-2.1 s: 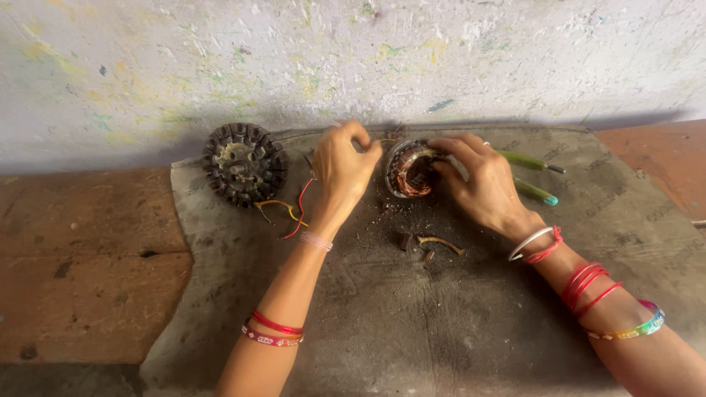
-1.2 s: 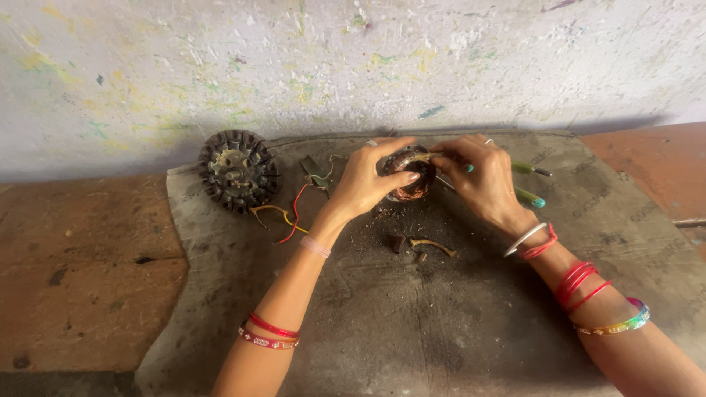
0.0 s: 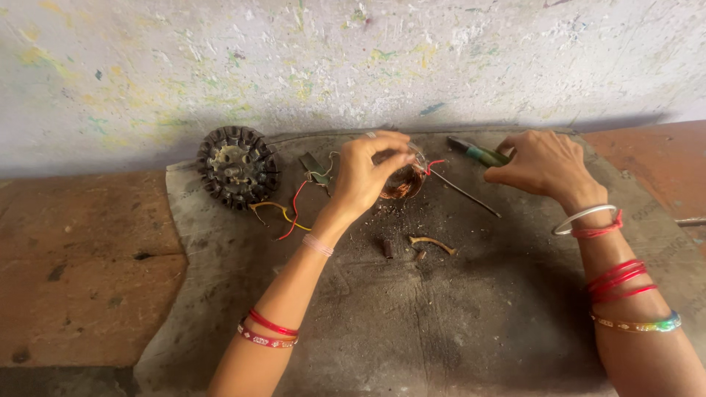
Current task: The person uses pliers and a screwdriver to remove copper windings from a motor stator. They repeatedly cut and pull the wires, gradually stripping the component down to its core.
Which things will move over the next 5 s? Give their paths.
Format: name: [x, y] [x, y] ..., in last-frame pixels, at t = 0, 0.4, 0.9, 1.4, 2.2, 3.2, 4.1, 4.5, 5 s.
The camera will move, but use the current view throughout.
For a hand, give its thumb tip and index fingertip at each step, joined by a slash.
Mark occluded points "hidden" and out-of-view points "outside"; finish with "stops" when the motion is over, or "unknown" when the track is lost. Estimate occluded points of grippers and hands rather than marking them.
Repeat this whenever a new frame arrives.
green-handled pliers: [485, 157] [485, 124] [462, 146] [493, 167] [493, 167] [493, 167] [493, 167] [493, 167] [467, 161]
red lead wire piece: [431, 165] [432, 161] [415, 145] hidden hidden hidden hidden [431, 153] [430, 149]
left hand: [408, 157]/[409, 151] [381, 132]/[384, 131] [389, 127]/[391, 125] [405, 119]/[407, 117] [391, 164]/[386, 152] [430, 177]/[421, 170] [408, 164]/[412, 155] [403, 157]/[395, 151] [397, 158]/[396, 154]
right hand: [494, 178]/[502, 162] [473, 141]/[463, 144] [470, 161]/[480, 142] [420, 180]/[427, 148] [424, 173]/[430, 168] [431, 163]/[434, 158] [426, 174]/[437, 190] [471, 141]/[480, 142] [472, 169]/[473, 154]

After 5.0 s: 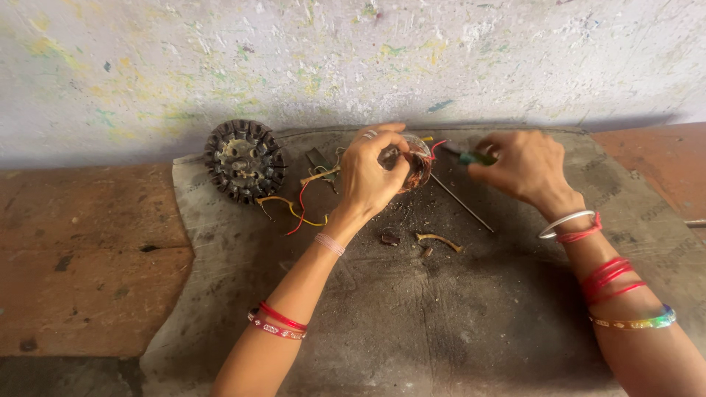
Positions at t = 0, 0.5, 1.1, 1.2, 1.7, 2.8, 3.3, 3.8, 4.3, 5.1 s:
copper-wound motor stator: [409, 164] [395, 164] [407, 160] [411, 165] [397, 177] [412, 169] [415, 168] [406, 175] stops
green-handled pliers: [477, 158] [393, 159] [296, 311] hidden hidden hidden hidden hidden hidden hidden
red-handled cutting pliers: hidden hidden hidden hidden hidden hidden [204, 193] [204, 193] [195, 222] [486, 145]
red lead wire piece: [436, 147] hidden hidden hidden hidden [437, 162] [429, 166] [427, 170] [441, 170] [443, 163]
left hand: [402, 156]/[401, 151] [425, 154]/[420, 157] [312, 307]/[314, 305] [296, 369]/[296, 348] [289, 385]/[291, 365] [420, 173]/[412, 136] [421, 170]/[416, 132] [251, 196]/[253, 170] [232, 237]/[235, 232] [476, 121]/[462, 122]
right hand: [477, 168]/[478, 153] [439, 148]/[420, 168] [442, 153]/[438, 154] [438, 166]/[439, 165] [429, 172]/[430, 170] [445, 167]/[443, 156] [438, 175]/[439, 168] [437, 181]/[438, 174] [459, 159]/[463, 140] [455, 165]/[477, 121]

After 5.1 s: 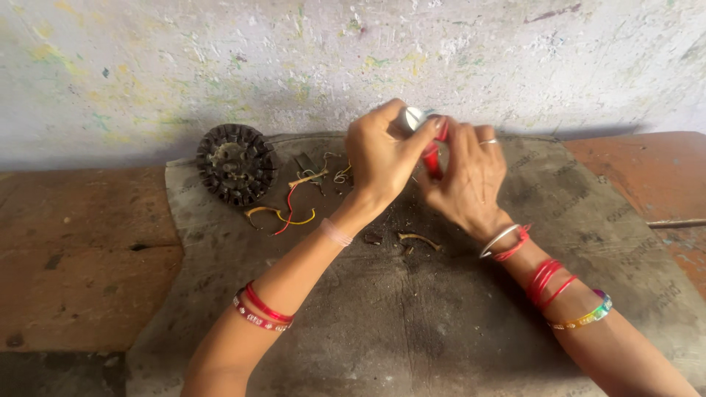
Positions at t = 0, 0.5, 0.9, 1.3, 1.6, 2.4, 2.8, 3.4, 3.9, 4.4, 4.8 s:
copper-wound motor stator: [387, 170] [388, 168] [387, 175] [386, 176] [387, 176] [387, 170] [382, 174] [378, 181] [380, 181] [372, 173] [366, 180]
red-handled cutting pliers: [432, 135] [446, 132] [431, 144] [425, 147] [422, 152] [428, 159] [421, 164] [430, 174] [431, 158] [479, 125] [453, 144]
red lead wire piece: [416, 160] [417, 157] hidden hidden hidden hidden hidden hidden hidden [394, 150] [380, 149]
left hand: [438, 120]/[427, 121] [387, 152]/[386, 140] [385, 151]/[384, 146] [390, 153]/[387, 147] [392, 151]/[390, 147] [400, 177]/[389, 126] [397, 172]/[394, 145] [390, 178]/[392, 151] [393, 178]/[390, 153] [377, 158]/[374, 143] [365, 146]/[363, 143]
right hand: [427, 162]/[444, 121] [447, 146]/[460, 127] [451, 157]/[444, 121] [444, 156]/[439, 125] [432, 155]/[443, 144] [437, 173]/[440, 159] [428, 174]/[421, 159] [431, 207]/[434, 203] [442, 161]/[447, 149] [469, 123]/[469, 124] [442, 165]/[454, 154]

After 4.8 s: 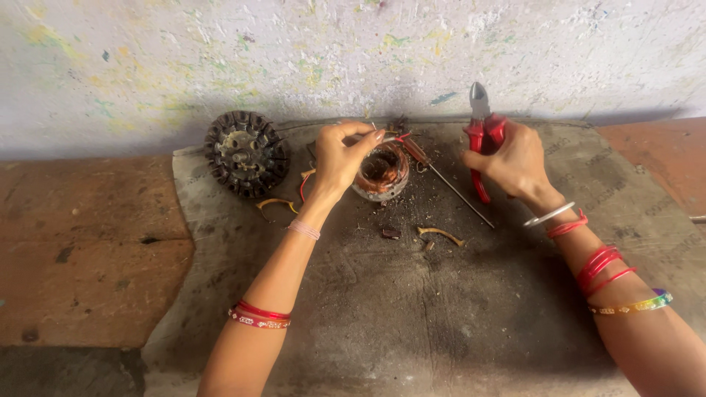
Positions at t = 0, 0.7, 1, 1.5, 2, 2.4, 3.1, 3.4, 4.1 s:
copper-wound motor stator: [382, 171] [387, 174] [384, 154] [393, 161] [395, 163] [399, 165] stops
red-handled cutting pliers: [483, 132] [494, 130] [488, 131] [501, 115] [471, 127] [447, 141] [448, 143] [447, 146] [440, 159]
red lead wire piece: [397, 138] [399, 140] [376, 121] [391, 124] [393, 124] hidden hidden hidden [405, 128]
left hand: [380, 134]/[378, 131] [389, 135]/[387, 137] [365, 122]/[365, 126] [381, 128]/[383, 124] [386, 130]/[385, 125] [392, 132]/[391, 129] [400, 135]/[401, 132] [401, 135]/[402, 132] [394, 131]/[396, 129]
right hand: [465, 155]/[478, 142] [468, 145]/[490, 123] [471, 150]/[485, 130] [499, 120]/[473, 112] [472, 133]/[471, 117] [468, 159]/[470, 115] [461, 143]/[475, 118] [455, 150]/[477, 135] [452, 170]/[461, 154]

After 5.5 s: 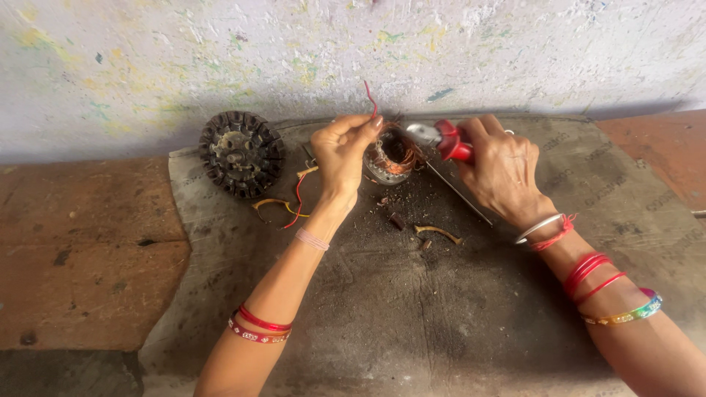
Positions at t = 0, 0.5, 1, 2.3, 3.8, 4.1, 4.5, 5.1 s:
copper-wound motor stator: [390, 156] [399, 162] [400, 164] [397, 165] [409, 160] stops
red-handled cutting pliers: [452, 141] [447, 139] [440, 147] [463, 140] [506, 158] stops
red lead wire piece: [374, 108] [398, 113] [404, 115] hidden hidden hidden hidden hidden
left hand: [379, 124]/[377, 118] [397, 132]/[395, 125] [401, 135]/[398, 125] [371, 131]/[374, 124] [406, 153]/[400, 149] [405, 150]/[404, 148] [387, 132]/[390, 128] [390, 153]/[395, 113]
right hand: [464, 152]/[464, 134] [456, 165]/[463, 112] [451, 165]/[461, 136] [461, 153]/[485, 141] [427, 161]/[427, 122] [429, 160]/[430, 122] stops

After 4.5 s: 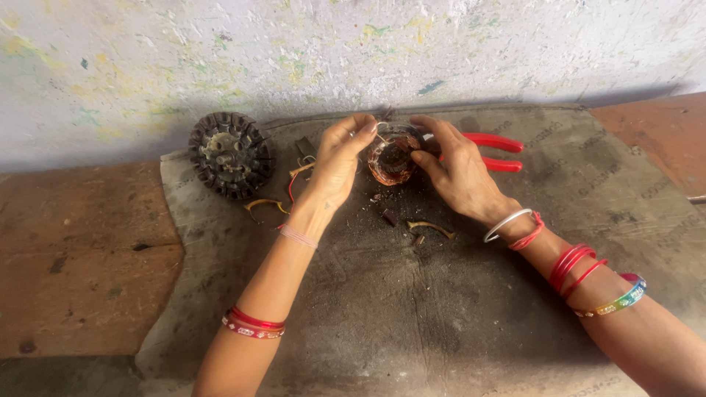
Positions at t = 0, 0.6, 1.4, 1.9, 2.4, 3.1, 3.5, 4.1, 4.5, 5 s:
copper-wound motor stator: [394, 157] [396, 155] [399, 164] [387, 154] [383, 153] [395, 159] [375, 151] [379, 152] stops
screwdriver with reddish-brown handle: [424, 170] [424, 170] [424, 170] [424, 170] [424, 170] [424, 170] [424, 170] [423, 167] [434, 144] [436, 112]
left hand: [375, 130]/[378, 126] [378, 151]/[381, 111] [410, 174]/[402, 122] [386, 169]/[396, 131] [381, 169]/[394, 129] [396, 176]/[408, 136] [382, 154]/[378, 119] [384, 163]/[379, 119] [377, 176]/[380, 120] [381, 181]/[385, 121]
right hand: [415, 157]/[415, 119] [413, 154]/[418, 115] [419, 153]/[415, 142] [415, 163]/[412, 157] [413, 182]/[406, 174] [423, 145]/[418, 139] [424, 180]/[441, 168] [444, 172]/[437, 156] [451, 143]/[462, 128] [449, 123]/[443, 131]

